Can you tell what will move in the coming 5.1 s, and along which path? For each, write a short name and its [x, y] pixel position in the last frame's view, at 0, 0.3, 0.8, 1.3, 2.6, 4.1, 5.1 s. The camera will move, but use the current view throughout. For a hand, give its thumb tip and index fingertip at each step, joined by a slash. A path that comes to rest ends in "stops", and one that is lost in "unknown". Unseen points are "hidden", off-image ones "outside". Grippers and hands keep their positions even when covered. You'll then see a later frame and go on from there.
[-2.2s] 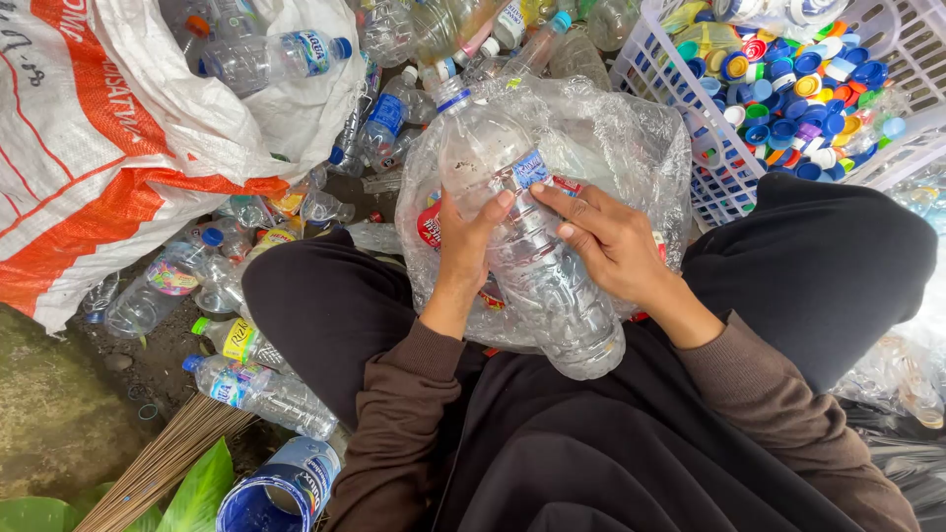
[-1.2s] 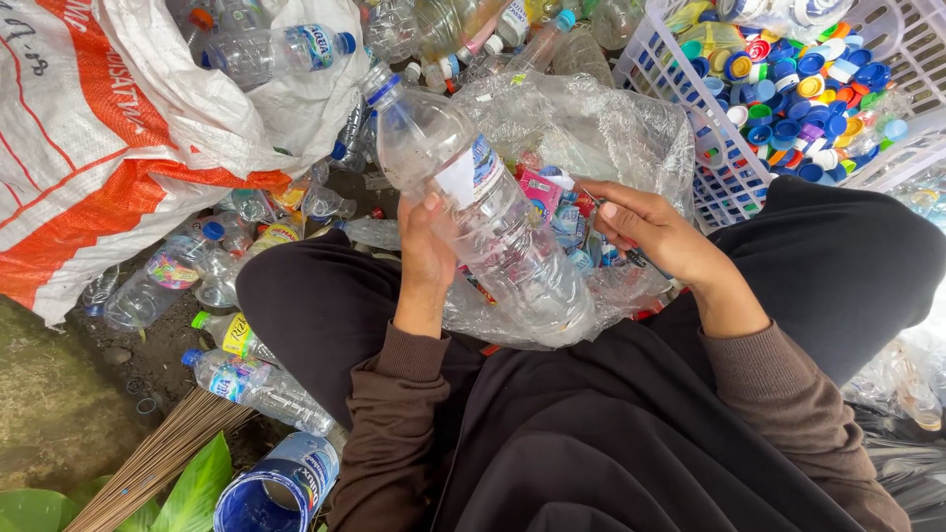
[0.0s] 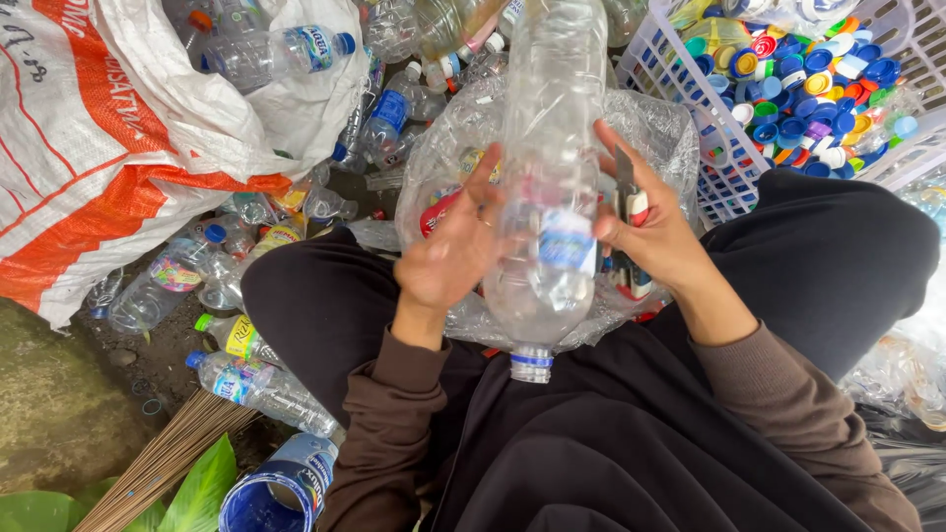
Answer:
large clear plastic bottle: [550, 177] [499, 136] [440, 117] [432, 122] [389, 168] [413, 135] [405, 147]
red, white and blue utility knife: [631, 222] [600, 208] [599, 260] [606, 261] [557, 251] [605, 271] [567, 254]
left hand: [444, 257]/[496, 149] [522, 209]/[502, 168] [499, 193]/[416, 144] [504, 190]/[419, 151] [523, 212]/[415, 192] [517, 221]/[433, 179] [527, 225]/[439, 186]
right hand: [597, 228]/[608, 127] [575, 199]/[580, 148] [550, 268]/[533, 211] [541, 260]/[521, 225] [534, 243]/[530, 184] [547, 263]/[533, 216] [544, 249]/[536, 188]

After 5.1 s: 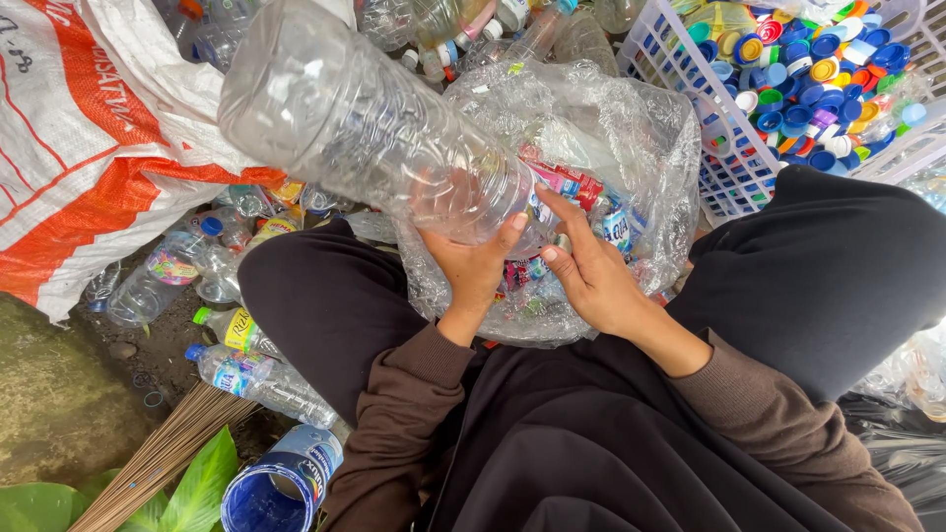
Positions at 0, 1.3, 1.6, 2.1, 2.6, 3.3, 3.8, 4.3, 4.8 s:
large clear plastic bottle: [399, 140] [393, 139] [366, 148] [396, 150] [413, 156] [388, 166] [379, 164] [377, 177] [333, 184]
red, white and blue utility knife: [568, 248] [586, 280] [607, 262] [594, 286] [585, 300] [583, 298] [581, 295] [553, 260] [605, 262]
left hand: [526, 219]/[436, 180] [529, 201]/[429, 173] [496, 209]/[404, 169] [529, 221]/[440, 179] [517, 213]/[455, 178] [509, 191]/[430, 168] [507, 191]/[433, 166] [507, 190]/[418, 169] [439, 175]/[360, 188]
right hand: [544, 243]/[535, 181] [576, 208]/[550, 173] [602, 198]/[574, 144] [573, 214]/[550, 180] [552, 248]/[529, 215] [560, 235]/[532, 206] [559, 231]/[534, 195] [541, 253]/[536, 184] [603, 196]/[588, 152]

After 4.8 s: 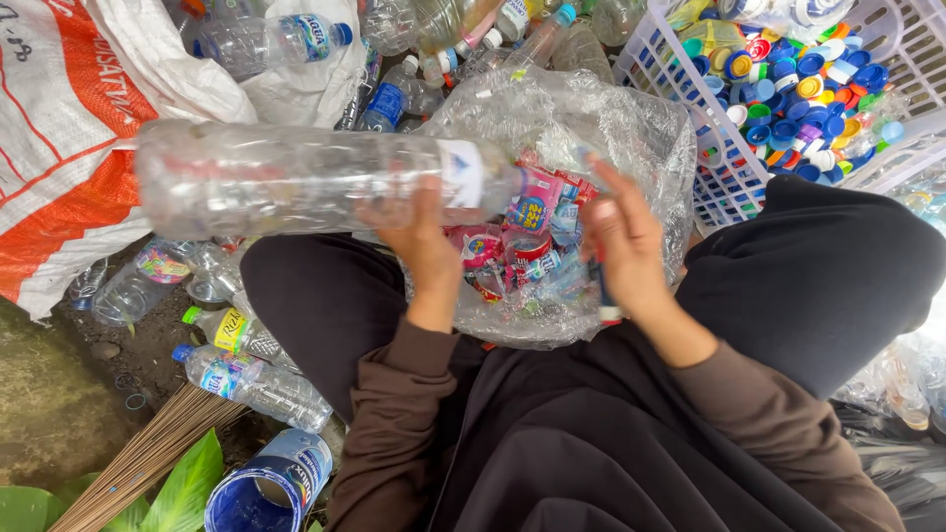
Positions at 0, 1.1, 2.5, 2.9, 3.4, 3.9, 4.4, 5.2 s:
large clear plastic bottle: [337, 180] [387, 176] [385, 174] [326, 174] [344, 164] stops
red, white and blue utility knife: [603, 266] [558, 251] hidden [616, 272] [601, 258] [604, 262] [614, 281] [615, 288]
left hand: [443, 175]/[363, 185] [514, 200]/[427, 184] [518, 203]/[430, 177] [455, 194]/[363, 189] [466, 198]/[377, 172] [462, 199]/[376, 172] [458, 195]/[372, 171] [463, 190]/[378, 160]
right hand: [604, 202]/[590, 158] [537, 246]/[531, 189] [561, 229]/[542, 188] [604, 202]/[606, 144] [577, 219]/[578, 189] [587, 213]/[575, 169] [589, 218]/[594, 149] [587, 219]/[576, 199]

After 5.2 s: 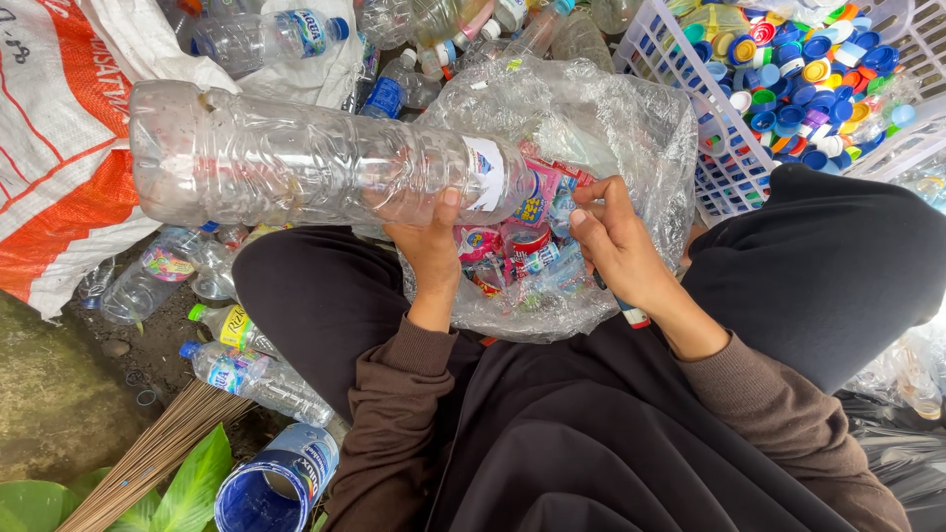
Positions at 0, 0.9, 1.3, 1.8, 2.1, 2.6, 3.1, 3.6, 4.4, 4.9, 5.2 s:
large clear plastic bottle: [337, 164] [376, 170] [336, 162] [352, 153] [351, 153] [348, 154] [354, 155] [386, 179] [401, 211] [399, 218] [375, 187]
red, white and blue utility knife: [613, 284] [581, 279] [613, 256] [614, 267] [614, 270] [615, 271] [615, 284] [585, 267] [573, 231] [594, 264] [609, 261]
left hand: [457, 189]/[371, 161] [502, 202]/[422, 170] [456, 196]/[384, 166] [467, 190]/[385, 157] [466, 191]/[388, 158] [462, 191]/[386, 161] [467, 191]/[389, 163] [506, 218]/[451, 170] [524, 225]/[471, 181] [538, 230]/[487, 189] [501, 219]/[435, 174]
right hand: [583, 214]/[572, 194] [568, 209]/[553, 169] [602, 189]/[584, 147] [590, 201]/[584, 176] [588, 202]/[578, 172] [599, 195]/[578, 156] [578, 211]/[594, 204] [559, 227]/[552, 175] [550, 218]/[539, 170] [565, 215]/[548, 172] [592, 197]/[573, 151]

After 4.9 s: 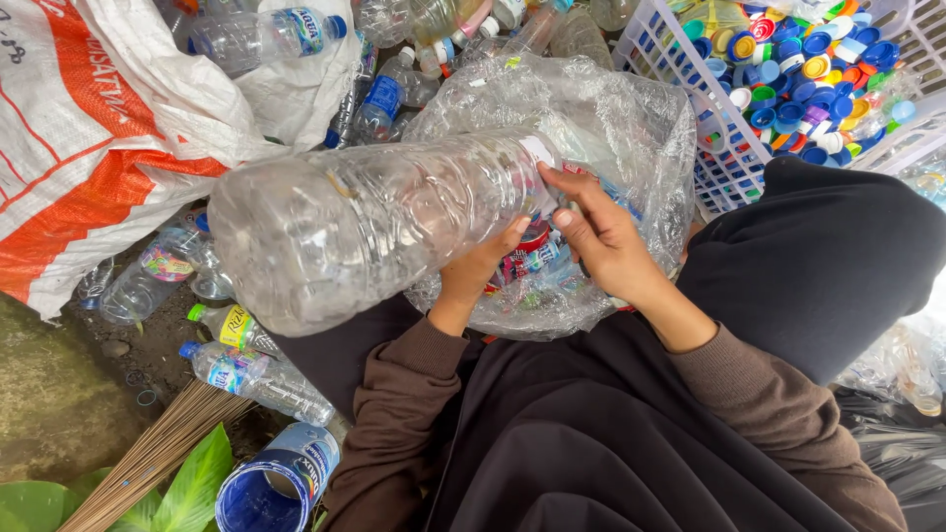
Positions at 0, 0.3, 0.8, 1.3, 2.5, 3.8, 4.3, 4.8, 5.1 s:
large clear plastic bottle: [396, 214] [371, 184] [373, 202] [377, 196] [379, 191] [382, 155] [373, 174] [372, 181] [373, 166]
red, white and blue utility knife: [591, 259] [607, 256] [560, 232] [558, 235] [581, 275] [576, 232] [570, 232] [590, 272] [596, 265]
left hand: [536, 226]/[484, 185] [498, 215]/[432, 170] [512, 224]/[434, 191] [519, 219]/[437, 185] [518, 218]/[454, 182] [517, 225]/[447, 165] [522, 237]/[457, 184] [525, 223]/[453, 175] [522, 229]/[453, 178]
right hand: [562, 210]/[545, 166] [589, 191]/[570, 145] [539, 227]/[525, 170] [539, 247]/[533, 186] [560, 220]/[540, 165] [554, 235]/[540, 173] [542, 229]/[528, 171] [572, 203]/[543, 175] [597, 188]/[552, 163]

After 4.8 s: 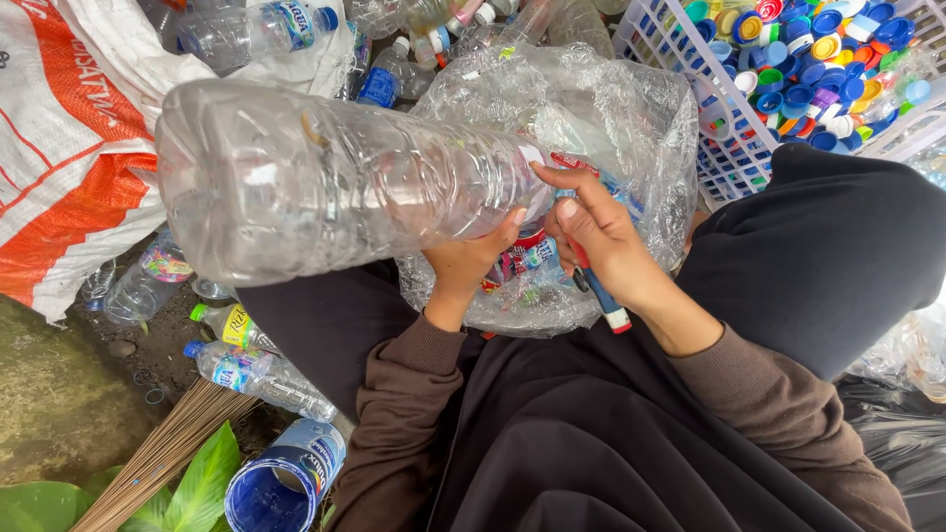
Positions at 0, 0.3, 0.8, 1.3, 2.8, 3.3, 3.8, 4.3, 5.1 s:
large clear plastic bottle: [367, 180] [367, 165] [371, 169] [371, 159] [353, 148] [335, 155] [374, 153] [373, 149] [365, 152]
red, white and blue utility knife: [588, 269] [594, 262] [588, 253] [597, 268] [600, 261] [622, 240] [571, 234] [597, 278] [595, 264]
left hand: [522, 220]/[449, 172] [519, 225]/[449, 176] [522, 227]/[450, 170] [521, 215]/[459, 164] [485, 224]/[397, 156] [461, 221]/[379, 153] [523, 233]/[445, 177] [521, 234]/[448, 172] [498, 226]/[394, 162]
right hand: [568, 199]/[539, 171] [594, 184]/[548, 159] [551, 222]/[537, 174] [567, 212]/[546, 165] [594, 189]/[554, 166] [633, 153]/[597, 126] [555, 229]/[539, 179] [559, 227]/[542, 175] [578, 193]/[553, 159]

